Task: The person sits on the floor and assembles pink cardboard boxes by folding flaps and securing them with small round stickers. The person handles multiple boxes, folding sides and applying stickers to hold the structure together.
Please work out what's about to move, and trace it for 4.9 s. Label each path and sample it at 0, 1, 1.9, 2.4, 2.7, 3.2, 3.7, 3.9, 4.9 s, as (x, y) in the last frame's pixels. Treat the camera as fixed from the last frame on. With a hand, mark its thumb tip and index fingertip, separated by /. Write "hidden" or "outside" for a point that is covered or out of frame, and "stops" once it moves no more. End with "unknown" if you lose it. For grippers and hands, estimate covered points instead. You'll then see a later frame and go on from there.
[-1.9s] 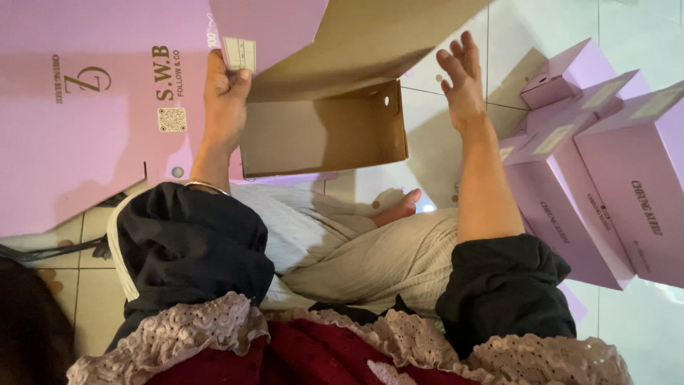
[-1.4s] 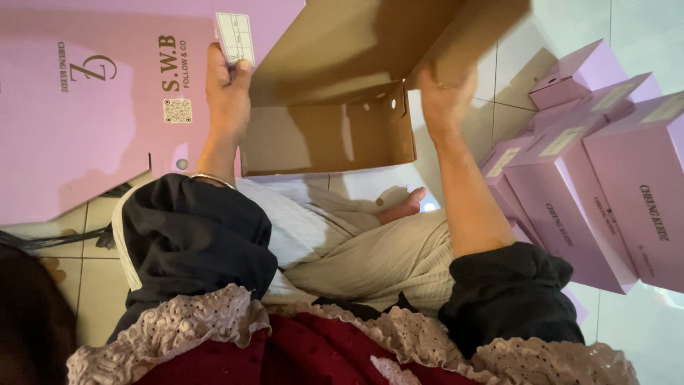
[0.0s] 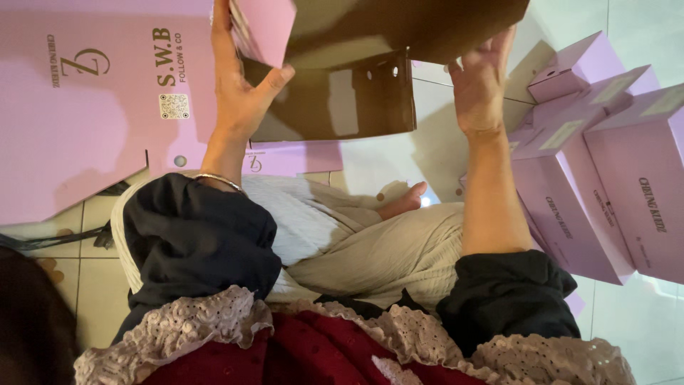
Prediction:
pink cardboard shoe box: (342, 59) (322, 61) (337, 65) (345, 77) (353, 65) (339, 62) (318, 64) (322, 64) (336, 71)
left hand: (290, 76)/(224, 7) (282, 73)/(283, 50) (270, 43)/(253, 3) (276, 56)/(279, 23) (254, 52)/(264, 22) (214, 30)/(222, 18) (183, 19)/outside (209, 24)/outside (264, 74)/(247, 40)
right hand: (473, 58)/(507, 3) (336, 53)/(295, 17) (327, 45)/(318, 23) (343, 19)/outside unknown

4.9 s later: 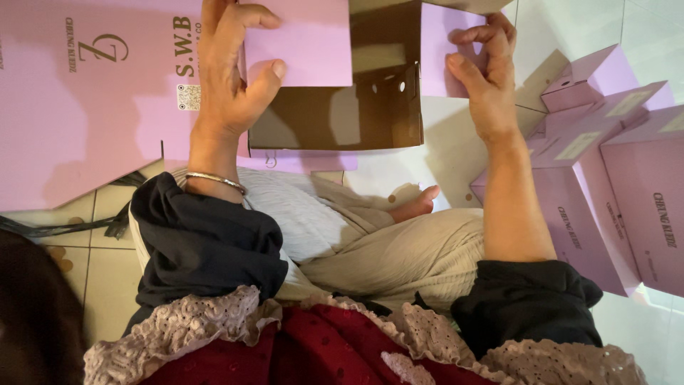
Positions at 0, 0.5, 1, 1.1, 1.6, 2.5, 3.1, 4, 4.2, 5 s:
pink cardboard shoe box: (353, 70) (354, 71) (354, 71) (354, 72) (352, 72) (372, 85) (352, 67) (346, 64) (343, 63) (325, 71)
left hand: (283, 70)/(267, 34) (276, 67)/(265, 35) (280, 65)/(267, 30) (279, 64)/(264, 19) (278, 66)/outside (261, 53)/outside (258, 38)/outside (237, 37)/(237, 13) (230, 28)/(230, 15) (262, 98)/(227, 41)
right hand: (452, 59)/(462, 44) (451, 65)/(515, 11) (463, 56)/(506, 5) (462, 55)/(506, 3) (460, 59)/(517, 7) (544, 46)/(498, 42) (447, 108)/(478, 34) (466, 63)/(470, 42) (469, 63)/(470, 41) (419, 88)/(419, 106)

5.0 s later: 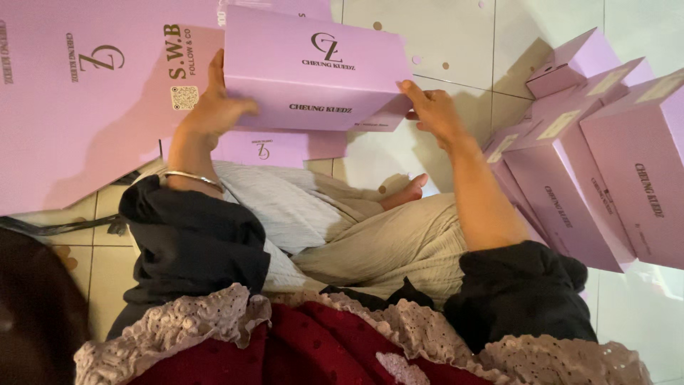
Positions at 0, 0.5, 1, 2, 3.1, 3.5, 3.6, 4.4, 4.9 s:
pink cardboard shoe box: (315, 73) (314, 71) (313, 71) (320, 46) (318, 83) (322, 82) (327, 82) (336, 65) (333, 70)
left hand: (255, 101)/(221, 50) (256, 74)/(217, 61) (256, 87)/(226, 73) (195, 54)/(203, 32) (159, 49)/(204, 28) (168, 46)/(219, 28) (186, 44)/(232, 34) (224, 37)/(241, 49) (244, 45)/(226, 57)
right hand: (408, 84)/(410, 103) (392, 93)/(396, 97) (386, 99)/(388, 103) (437, 87)/(487, 12) (478, 80)/(463, 55) (508, 70)/(465, 65) (518, 57)/(466, 54) (473, 43)/(430, 49) (431, 72)/(415, 78)

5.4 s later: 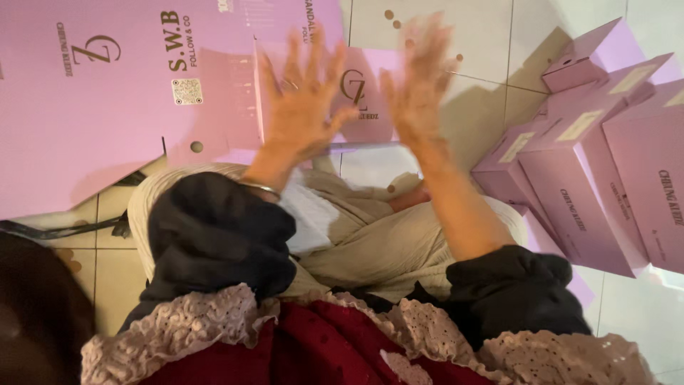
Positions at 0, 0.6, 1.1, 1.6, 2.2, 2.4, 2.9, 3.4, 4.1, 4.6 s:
pink cardboard shoe box: (342, 94) (343, 93) (344, 88) (371, 57) (369, 69) (372, 71) (371, 83) (374, 95) (373, 91) (354, 67)
left hand: (343, 115)/(327, 57) (354, 132)/(339, 72) (244, 39)/(240, 48) (242, 61)/outside (234, 69)/(259, 14) (230, 64)/(261, 19) (236, 42)/(266, 38) (231, 41)/(264, 63) (229, 26)/(244, 34) (238, 35)/(205, 17)
right hand: (374, 87)/(398, 44) (359, 99)/(377, 56) (443, 50)/(418, 74) (521, 32)/(458, 11) (489, 32)/(440, 23) (488, 28)/(440, 21) (489, 30)/(443, 24) (487, 34)/(443, 30) (485, 45)/(446, 47) (499, 44)/(459, 46)

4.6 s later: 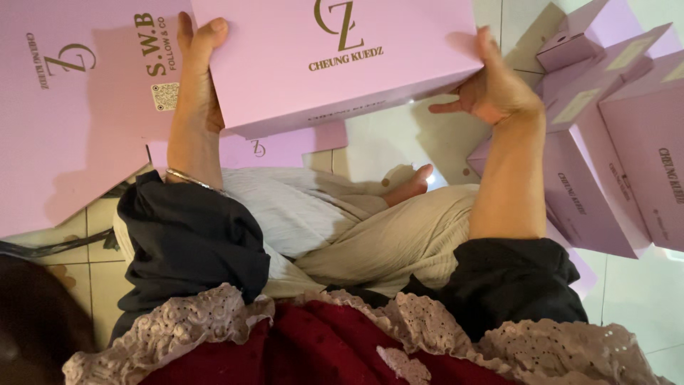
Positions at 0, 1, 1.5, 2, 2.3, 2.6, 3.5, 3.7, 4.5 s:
pink cardboard shoe box: (340, 59) (637, 313) (628, 271) (621, 281) stops
flat pink cardboard box blank: (123, 73) (123, 73) (123, 73) (123, 73) (123, 73) (123, 73) (125, 68) (124, 67) (120, 57)
left hand: (219, 33)/(185, 16) (209, 41)/(186, 29) (240, 80)/(212, 56) (287, 129)/(259, 86) (291, 131)/(267, 90) (296, 134)/(273, 92) (324, 144)/(324, 70) (319, 144)/(324, 82) (333, 115)/(336, 100)
right hand: (490, 26)/(449, 30) (661, 331)/(625, 318) (607, 281)/(574, 285) (603, 144)/(650, 120) (368, 117)/(385, 85) (338, 138)/(351, 126) (347, 98)/(358, 95) (351, 94)/(354, 93) (366, 78)/(361, 79)

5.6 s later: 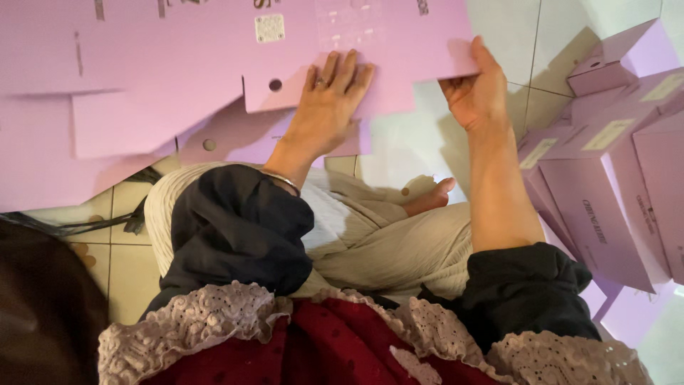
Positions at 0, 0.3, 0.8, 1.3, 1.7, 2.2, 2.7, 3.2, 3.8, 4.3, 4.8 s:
flat pink cardboard box blank: (230, 27) (234, 24) (587, 30) (680, 104) (515, 4) outside (449, 9) (403, 25) (398, 45) (382, 51) (367, 64)
left hand: (362, 123)/(374, 62) (366, 102)/(377, 66) (310, 49)/(272, 6) (307, 48)/(299, 13) (360, 130)/(356, 25) (306, 28)/(315, 21) (314, 26)/(323, 25) (265, 37)/(279, 40) (287, 56)/(276, 53) (325, 115)/(329, 79) (317, 99)/(324, 60)
right hand: (481, 35)/(461, 35) (411, 63)/(388, 50) (638, 33)/outside (644, 168)/(633, 153) (459, 82)/(430, 69) (372, 119)/(371, 39) (419, 38)/(433, 25) (395, 79)/(378, 36) (372, 71)/(376, 69) (358, 144)/(366, 88) (344, 148)/(345, 112)

